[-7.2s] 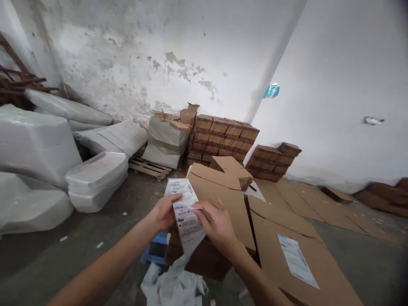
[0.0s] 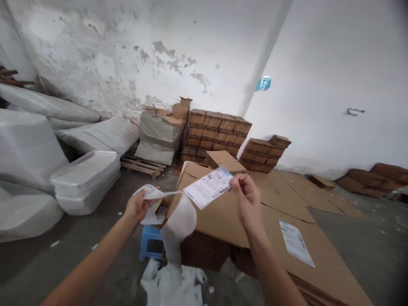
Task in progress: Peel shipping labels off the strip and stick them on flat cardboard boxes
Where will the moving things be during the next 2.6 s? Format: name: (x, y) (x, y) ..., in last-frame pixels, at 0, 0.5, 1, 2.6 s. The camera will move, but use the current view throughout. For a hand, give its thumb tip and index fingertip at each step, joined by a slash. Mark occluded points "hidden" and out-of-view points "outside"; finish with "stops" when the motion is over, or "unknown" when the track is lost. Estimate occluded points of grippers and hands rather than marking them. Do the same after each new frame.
strip of shipping labels: (173, 212) (175, 224) (182, 213) (180, 218)
flat cardboard box: (217, 212) (220, 203) (296, 234) hidden
white shipping label: (208, 187) (216, 204) (291, 238) hidden
left hand: (154, 189)/(163, 185) (180, 196)/(179, 199) (191, 199)/(193, 191) (189, 197)/(188, 189)
right hand: (220, 185)/(219, 186) (247, 204)/(253, 199) (279, 213)/(278, 204) (319, 225)/(324, 226)

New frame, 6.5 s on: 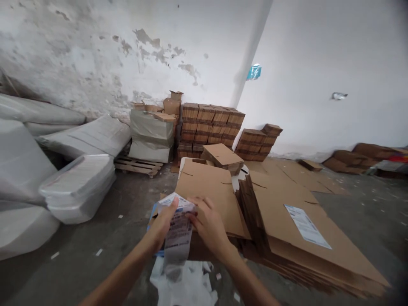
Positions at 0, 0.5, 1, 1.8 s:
strip of shipping labels: (177, 228) (167, 221) (165, 224) (157, 225)
flat cardboard box: (212, 196) (212, 196) (206, 197) (292, 219)
white shipping label: (180, 219) (169, 209) (207, 201) (297, 226)
left hand: (178, 198)/(187, 205) (158, 196)/(165, 193) (165, 200)/(170, 201) (160, 211)/(161, 212)
right hand: (191, 216)/(189, 199) (194, 201)/(190, 203) (222, 202)/(233, 197) (214, 239)/(211, 209)

